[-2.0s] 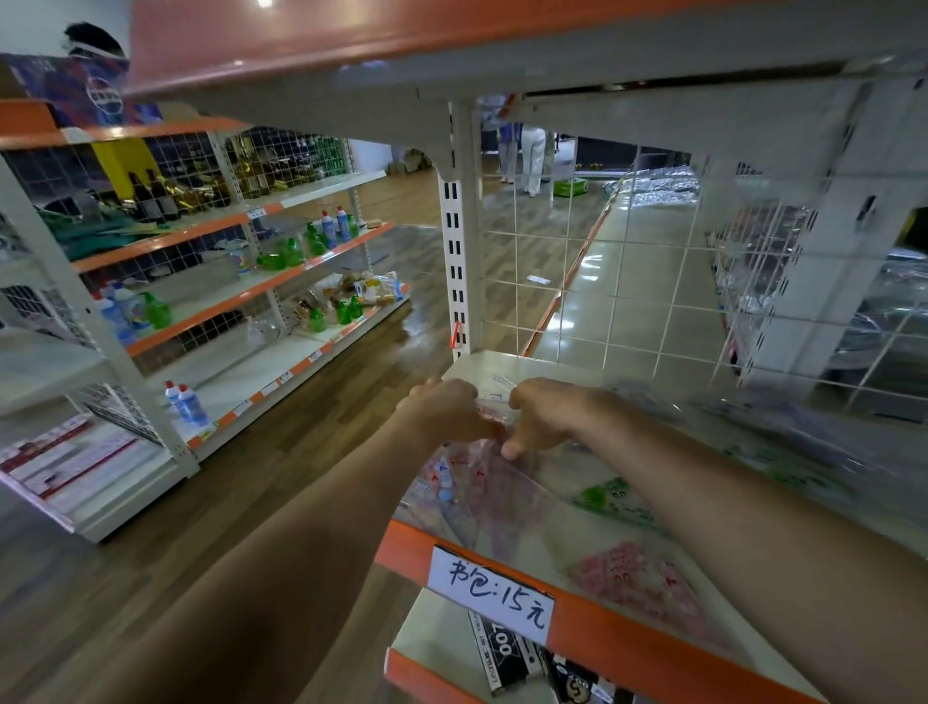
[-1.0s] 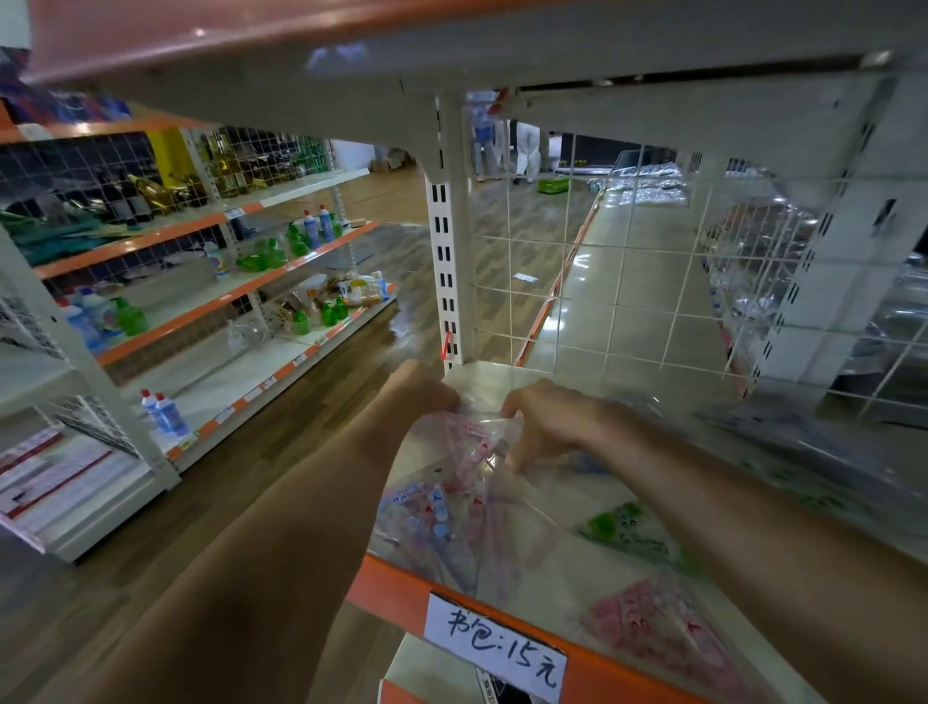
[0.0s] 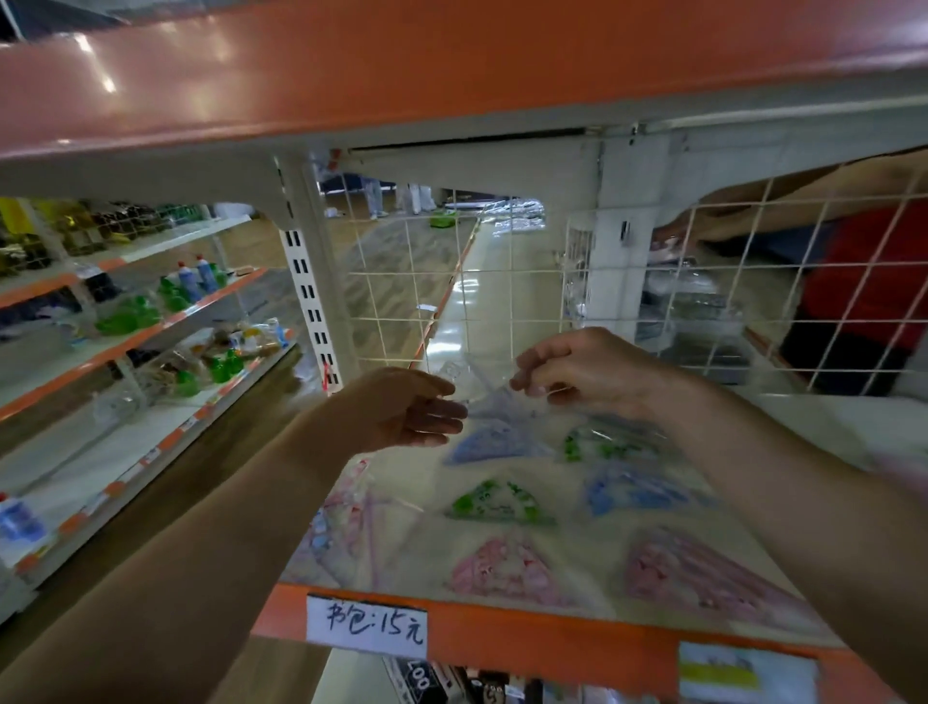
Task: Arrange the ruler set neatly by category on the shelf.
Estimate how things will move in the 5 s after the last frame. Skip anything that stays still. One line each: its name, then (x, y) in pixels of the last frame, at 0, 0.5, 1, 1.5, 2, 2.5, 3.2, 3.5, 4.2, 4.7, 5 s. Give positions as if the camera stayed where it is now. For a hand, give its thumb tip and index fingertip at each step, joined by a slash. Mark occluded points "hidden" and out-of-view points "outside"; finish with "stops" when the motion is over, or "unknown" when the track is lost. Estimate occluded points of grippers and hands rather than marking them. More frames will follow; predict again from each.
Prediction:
clear purple-tinted set square: (490, 398) (523, 416) (512, 406) (476, 382) (464, 387) (486, 385) (469, 374) (477, 377) (485, 402) (488, 407) (489, 410)
left hand: (438, 395)/(454, 394) (479, 406)/(486, 399) (472, 412)/(478, 401) (422, 388)/(428, 382) (412, 394)/(428, 385) (423, 390)/(441, 385) (467, 373)/(485, 374) (454, 380)/(456, 381) (429, 376)/(433, 377) (385, 408)/(389, 411) (344, 438)/(353, 438)
right hand: (529, 382)/(516, 371) (566, 416)/(562, 409) (526, 420)/(531, 373) (513, 393)/(512, 351) (499, 379)/(489, 362) (516, 369)/(506, 368) (471, 398)/(464, 371) (500, 373)/(491, 364) (505, 400)/(499, 368) (441, 432)/(435, 418) (354, 544)/(393, 511)

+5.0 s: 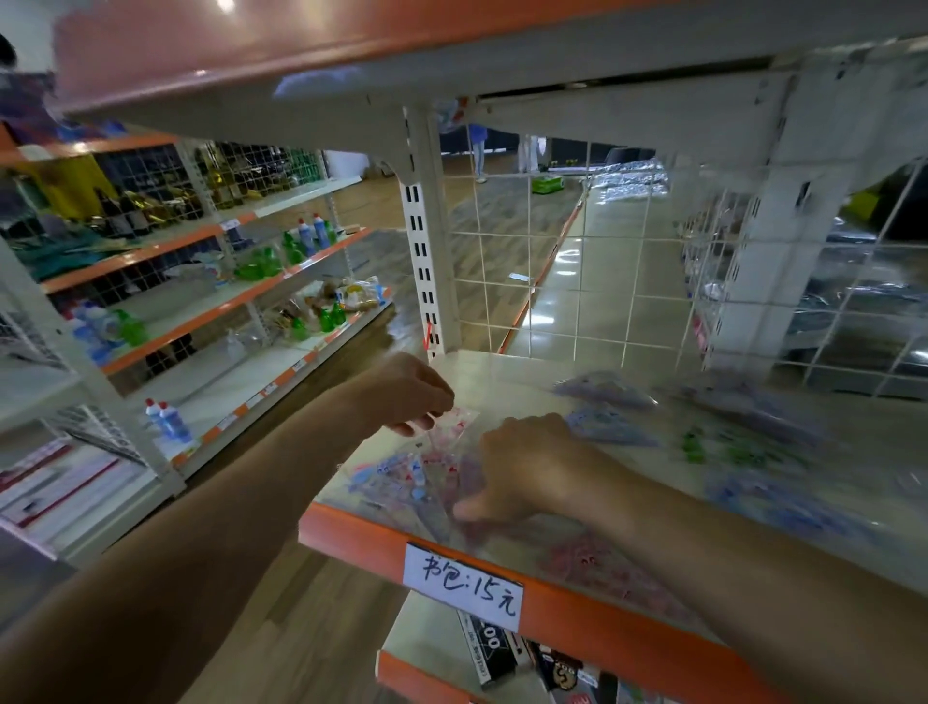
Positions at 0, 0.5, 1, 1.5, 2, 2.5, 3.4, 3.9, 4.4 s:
blue patterned set square: (403, 479) (383, 499) (395, 459) (509, 416) (601, 435) (579, 425) (612, 416) (629, 383) (596, 419)
left hand: (447, 398)/(454, 399) (412, 489)/(407, 451) (405, 423)/(416, 416) (501, 394)/(523, 386) (578, 415)/(607, 406) (584, 401)/(592, 388) (623, 380)/(635, 378) (601, 371)/(607, 373) (537, 386)/(543, 385)
right hand: (452, 503)/(490, 478) (466, 499)/(489, 477) (530, 438)/(511, 435) (625, 404)/(627, 407) (783, 426)/(744, 402) (709, 452)/(695, 452) (665, 420)/(650, 417) (655, 397)/(644, 353) (634, 427)/(624, 415)

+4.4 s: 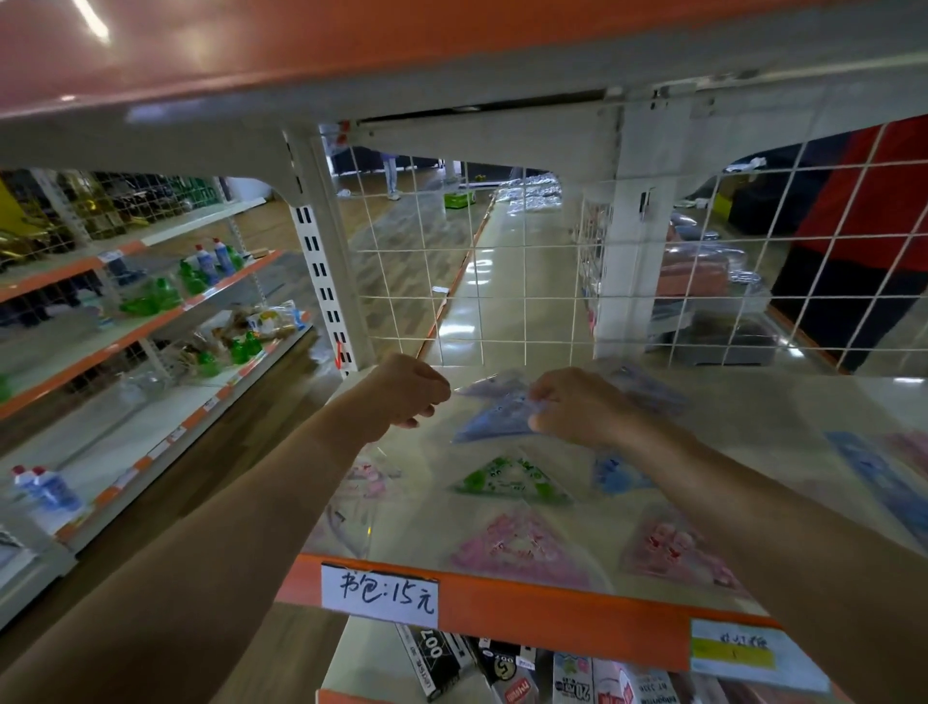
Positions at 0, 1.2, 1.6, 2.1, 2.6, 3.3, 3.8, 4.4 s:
pink patterned set square: (370, 479) (370, 479) (278, 444) (244, 422) (456, 370) (763, 397) (748, 361) (693, 368)
pink patterned set square: hidden (347, 479) (341, 483) (357, 451) (532, 392) (792, 415) (756, 392) (721, 380)
left hand: (443, 391)/(450, 390) (327, 423)/(306, 420) (297, 433)/(295, 429) (270, 416)/(271, 410) (466, 357)/(472, 353) (717, 391)/(720, 373) (685, 370)/(688, 355) (641, 364)/(648, 358)
right hand: (534, 418)/(525, 408) (361, 456)/(340, 450) (347, 496)/(362, 458) (365, 441)/(362, 432) (525, 368)/(526, 376) (783, 377)/(779, 388) (783, 386)/(774, 393) (748, 371)/(740, 375)

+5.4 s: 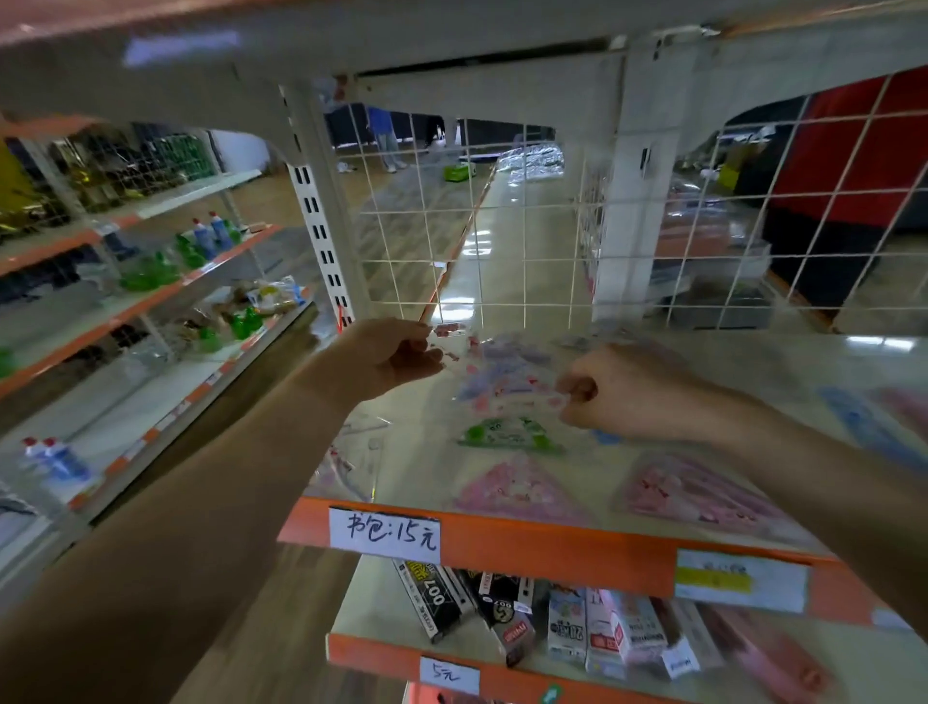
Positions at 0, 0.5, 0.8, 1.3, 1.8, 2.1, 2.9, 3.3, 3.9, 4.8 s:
pink patterned set square: (447, 345) (482, 344) (500, 348) (567, 361) (512, 451) (514, 484) hidden hidden hidden hidden
pink patterned set square: (522, 399) (549, 433) (522, 486) (517, 491) hidden hidden hidden hidden hidden hidden
pink patterned set square: (334, 467) (334, 467) (334, 467) (334, 467) (334, 467) (334, 467) (334, 467) (337, 454) (331, 454) (531, 357)
clear purple-tinted set square: hidden hidden hidden hidden hidden hidden (341, 433) (341, 433) (352, 442) (655, 366)
left hand: (431, 337)/(429, 339) (463, 338)/(463, 337) (476, 344)/(477, 344) (519, 364)/(531, 360) (473, 444)/(468, 448) (456, 414)/(465, 413) (318, 462)/(315, 429) (331, 470)/(317, 434) (315, 459)/(324, 424) (525, 344)/(534, 352)
right hand: (554, 408)/(571, 412) (580, 443)/(577, 425) (547, 499)/(574, 484) (603, 382)/(595, 395) (552, 463)/(556, 477) (555, 459)/(579, 476) (346, 481)/(356, 434) (355, 476)/(361, 433) (355, 484)/(364, 423) (684, 356)/(673, 347)

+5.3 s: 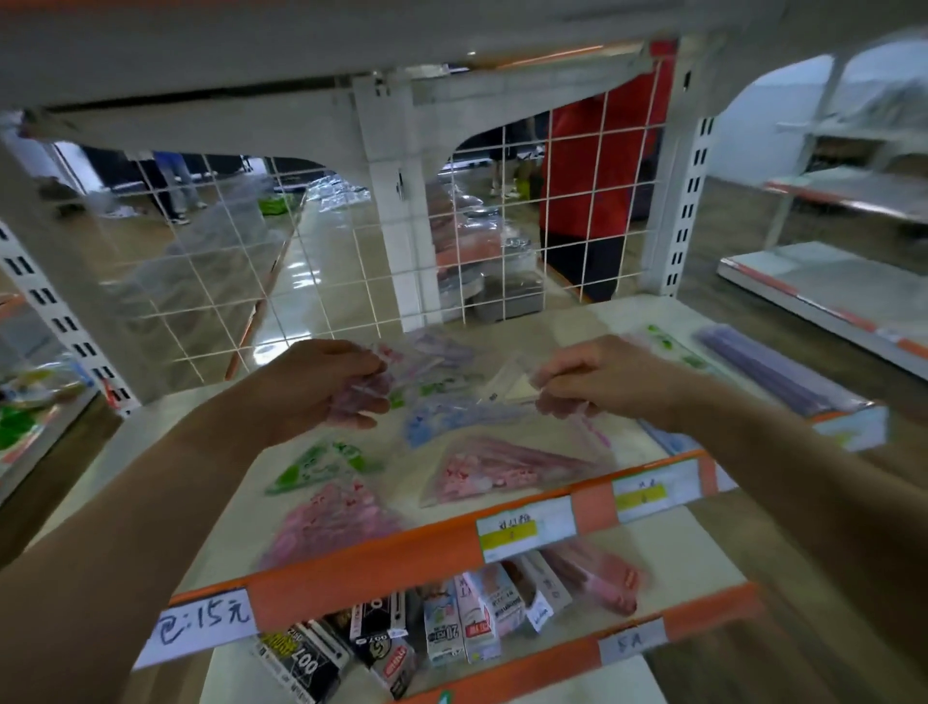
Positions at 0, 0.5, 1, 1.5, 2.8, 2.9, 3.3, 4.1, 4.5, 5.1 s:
pink patterned set square: (374, 377) (293, 377) (184, 390) (209, 392) (216, 390) (192, 408) (266, 397) (329, 513) hidden hidden
clear purple-tinted set square: (510, 380) (442, 370) (317, 362) (312, 373) (332, 362) (316, 368) (313, 372) (307, 381) stops
clear set square in sleeve: (139, 536) (139, 536) (139, 536) (139, 536) (139, 536) (139, 536) (139, 536) (139, 536) (139, 536) (119, 477)
left hand: (381, 365)/(388, 373) (297, 364)/(306, 365) (173, 393)/(189, 397) (209, 393)/(220, 389) (210, 399)/(225, 385) (194, 409)/(206, 393) (260, 397)/(270, 390) (179, 432)/(194, 429) (61, 510)/(59, 503) (47, 476)/(58, 469)
right hand: (547, 388)/(532, 388) (470, 370)/(461, 370) (355, 345)/(350, 353) (333, 339)/(337, 354) (375, 349)/(371, 342) (355, 349)/(352, 344) (322, 364)/(315, 365) (321, 428)/(303, 427) (140, 524)/(139, 521) (134, 475)/(142, 451)

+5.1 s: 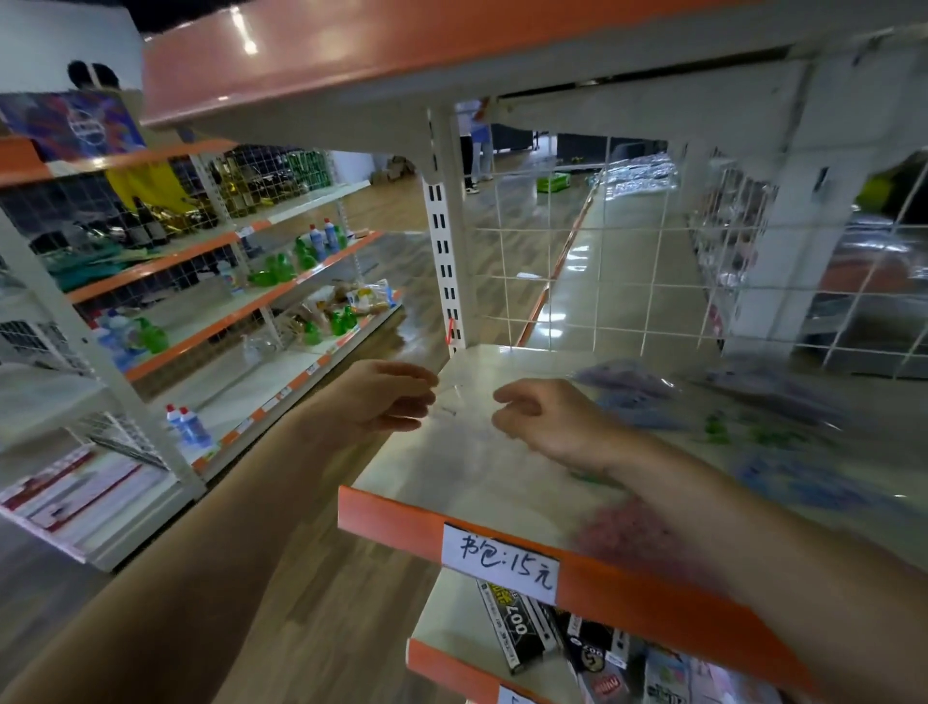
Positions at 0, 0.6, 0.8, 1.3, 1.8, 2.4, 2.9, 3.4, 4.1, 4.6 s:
clear set square in sleeve: (464, 406) (760, 384) (707, 377) (648, 400) (706, 403) (643, 368) (642, 377) stops
stack of pink set squares: (641, 540) (641, 540) (641, 540) (641, 540) (641, 540) (641, 540) (641, 540) (649, 539) (635, 527) (642, 517)
left hand: (427, 387)/(435, 385) (574, 356)/(582, 353) (561, 357)/(568, 358) (528, 381)/(535, 385) (597, 385)/(607, 388) (527, 391)/(541, 391) (571, 415)/(581, 415) (668, 523)/(629, 503) (672, 539)/(632, 504) (642, 510)/(654, 497)
right hand: (489, 415)/(488, 394) (806, 383)/(799, 392) (752, 375)/(739, 376) (685, 416)/(675, 416) (763, 421)/(745, 411) (687, 370)/(679, 376) (733, 393)/(727, 397) (650, 528)/(674, 542) (640, 535)/(654, 508) (663, 521)/(655, 477)

